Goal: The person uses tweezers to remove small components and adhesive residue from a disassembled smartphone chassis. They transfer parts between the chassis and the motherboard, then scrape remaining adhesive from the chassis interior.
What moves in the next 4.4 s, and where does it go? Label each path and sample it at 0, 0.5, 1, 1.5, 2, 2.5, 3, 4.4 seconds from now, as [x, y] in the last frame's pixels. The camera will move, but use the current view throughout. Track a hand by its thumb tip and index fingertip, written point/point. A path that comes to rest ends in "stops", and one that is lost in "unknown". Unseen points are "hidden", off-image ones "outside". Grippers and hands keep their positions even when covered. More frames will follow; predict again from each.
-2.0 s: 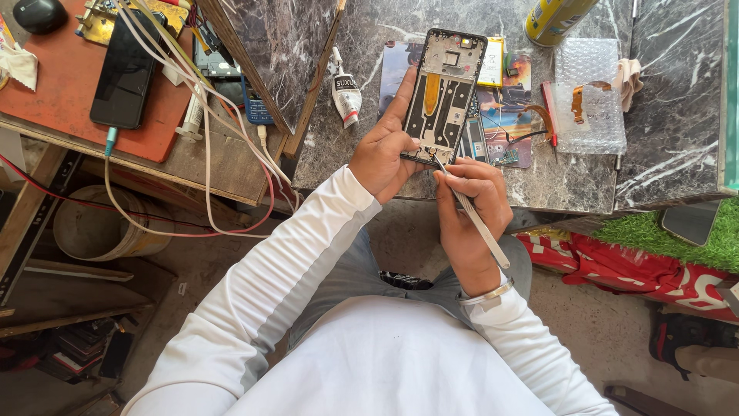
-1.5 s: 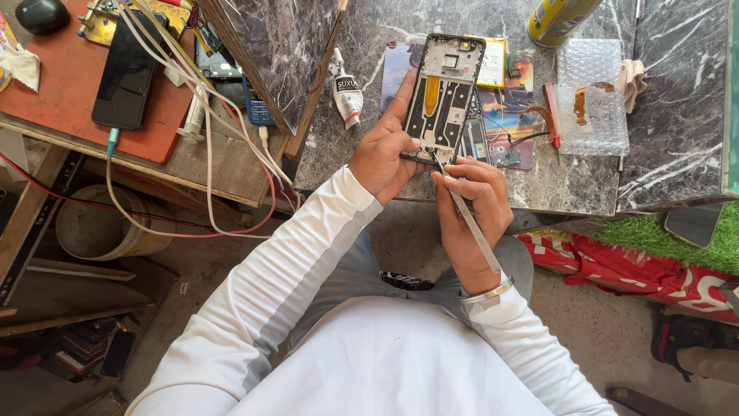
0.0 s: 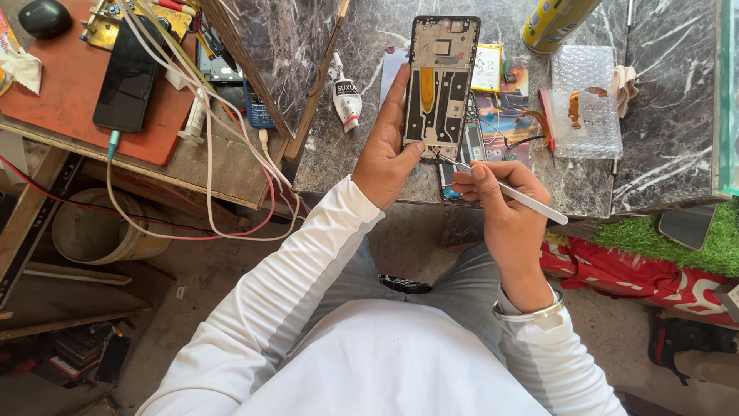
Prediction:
silver metal tweezers: [506, 190] [504, 188] [530, 184] [564, 207] [554, 198] [575, 209] [563, 165] [536, 147]
phone chassis with orange flex strip: [440, 90] [443, 92] [435, 88] [410, 96] [390, 101] [389, 90] [402, 84] [402, 84]
left hand: [423, 146]/[404, 67] [424, 149]/[407, 68] [419, 147]/[401, 66] [402, 142]/[383, 70] [380, 136]/[370, 71] [375, 104]/[361, 41] [381, 72]/[377, 33] [437, 182]/[434, 153]
right hand: [479, 167]/[473, 169] [481, 166]/[474, 169] [518, 165]/[504, 165] [546, 185]/[535, 188] [532, 177]/[525, 183] [555, 184]/[545, 183] [551, 141]/[542, 119] [505, 119]/[521, 108]

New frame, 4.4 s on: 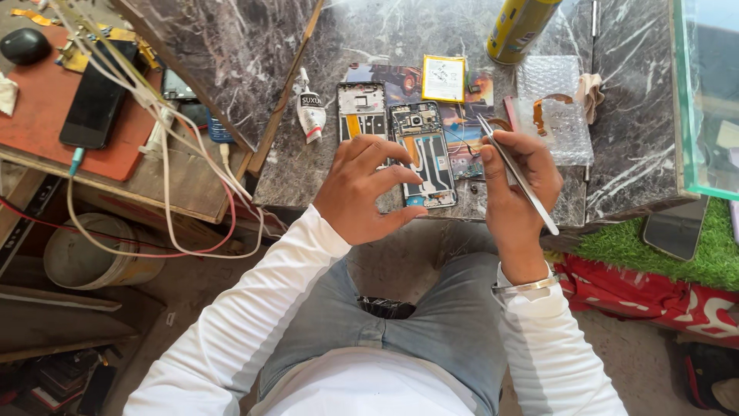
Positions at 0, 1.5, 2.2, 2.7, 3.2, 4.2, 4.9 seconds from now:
silver metal tweezers: [518, 176] [545, 200] [525, 219] [519, 219] [503, 233] [520, 232] [517, 237]
left hand: [420, 213]/[414, 185] [432, 210]/[433, 197] stops
right hand: [485, 149]/[500, 137] [490, 178]/[493, 164] [472, 207]/[476, 201] [467, 206]/[472, 199] [459, 216]/[468, 206] [472, 206]/[483, 202] [470, 209]/[482, 207]

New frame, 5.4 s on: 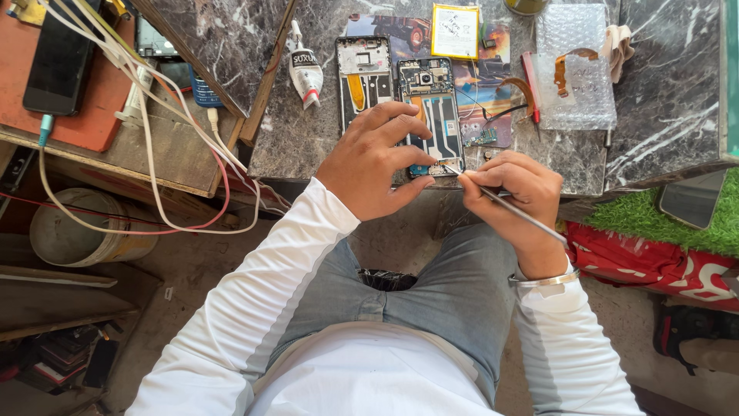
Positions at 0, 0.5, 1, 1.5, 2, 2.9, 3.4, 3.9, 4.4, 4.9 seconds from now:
silver metal tweezers: [507, 205] [509, 203] [504, 200] [517, 201] [516, 198] [515, 192] [516, 190] [517, 187] [544, 184] [618, 187]
left hand: [427, 182]/[425, 164] [427, 182]/[426, 165] [428, 182]/[427, 164] [428, 181]/[429, 163] [428, 180]/[429, 163] [428, 180]/[430, 163] [430, 180]/[428, 162] [430, 179]/[429, 161] [432, 180]/[431, 161] [434, 174]/[436, 153]
right hand: [461, 178]/[473, 176] [463, 175]/[475, 171] [459, 175]/[467, 169] [470, 178]/[480, 173] [467, 175]/[476, 172] [467, 170]/[478, 164] [468, 169]/[479, 162] [474, 161]/[483, 158] [502, 150]/[512, 156] [592, 147]/[588, 141]

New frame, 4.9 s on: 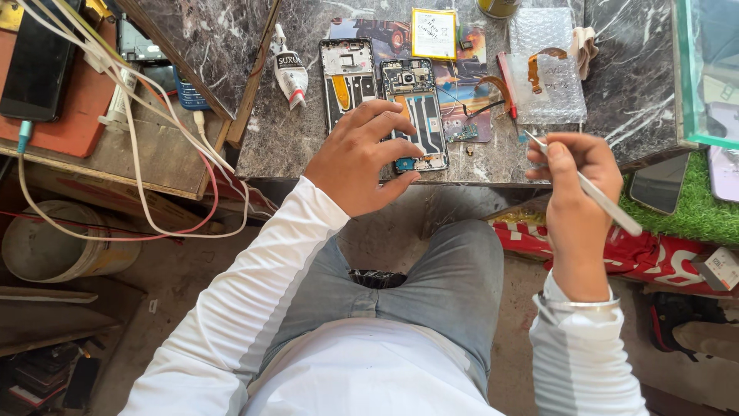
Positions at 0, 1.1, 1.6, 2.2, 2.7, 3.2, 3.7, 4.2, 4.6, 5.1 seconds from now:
silver metal tweezers: [583, 183] [511, 170] [516, 170] [550, 158] [510, 149] [500, 142] [502, 144] [498, 139] stops
left hand: [413, 175]/[414, 156] [427, 176]/[443, 146] [419, 171]/[422, 155] stops
right hand: [558, 145]/[554, 141] [493, 148]/[495, 132] [498, 147]/[500, 129] [509, 153]/[511, 142] [492, 152]/[486, 136] [476, 147]/[477, 135] [474, 155]/[471, 138] [472, 148]/[473, 137] stops

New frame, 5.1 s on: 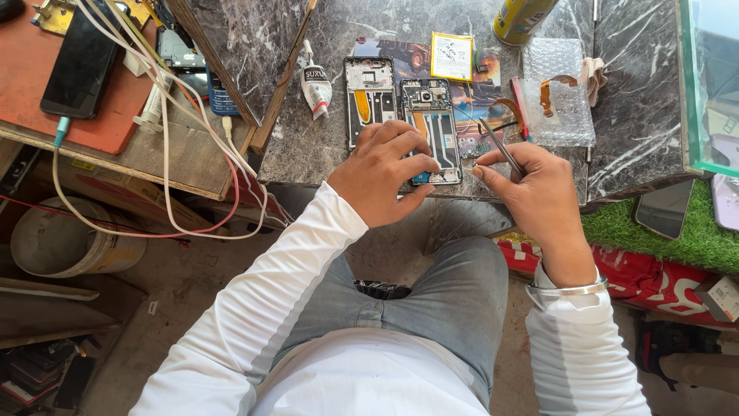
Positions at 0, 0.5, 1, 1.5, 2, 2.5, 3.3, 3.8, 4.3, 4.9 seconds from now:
silver metal tweezers: [510, 161] [510, 159] [489, 159] [475, 164] [469, 163] [470, 165] [462, 153] [473, 156] [481, 164] [495, 154]
tiny dark phone component: [476, 165] [472, 169] [452, 169] hidden hidden hidden hidden hidden [438, 173] hidden
right hand: [480, 173]/[486, 161] [476, 175]/[482, 161] [458, 176]/[456, 168] [447, 176]/[445, 167] [444, 174]/[443, 161] [450, 174]/[445, 163] [446, 169]/[454, 166] [452, 162]/[458, 164] [454, 170]/[453, 157] [460, 166]/[461, 156]

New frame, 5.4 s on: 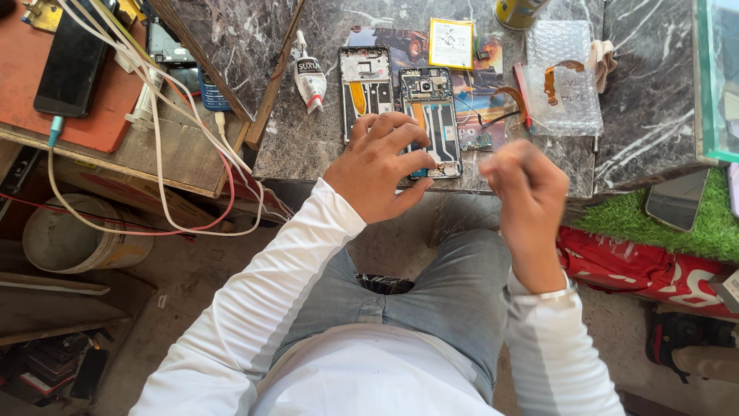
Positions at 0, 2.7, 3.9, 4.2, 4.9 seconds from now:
silver metal tweezers: [520, 164] hidden [437, 172] [469, 189] [521, 210]
phone chassis with orange flex strip: [368, 96] [361, 82] [386, 129] [400, 157] [381, 134]
left hand: [425, 184]/[427, 167] [379, 124]/[350, 51] [405, 189]/[373, 137] [379, 133]/[359, 69] [378, 97]/[374, 54]
right hand: [507, 158]/[491, 169] outside/[647, 395] [408, 171]/[407, 147] [428, 187]/[422, 165] [492, 184]/[466, 176]

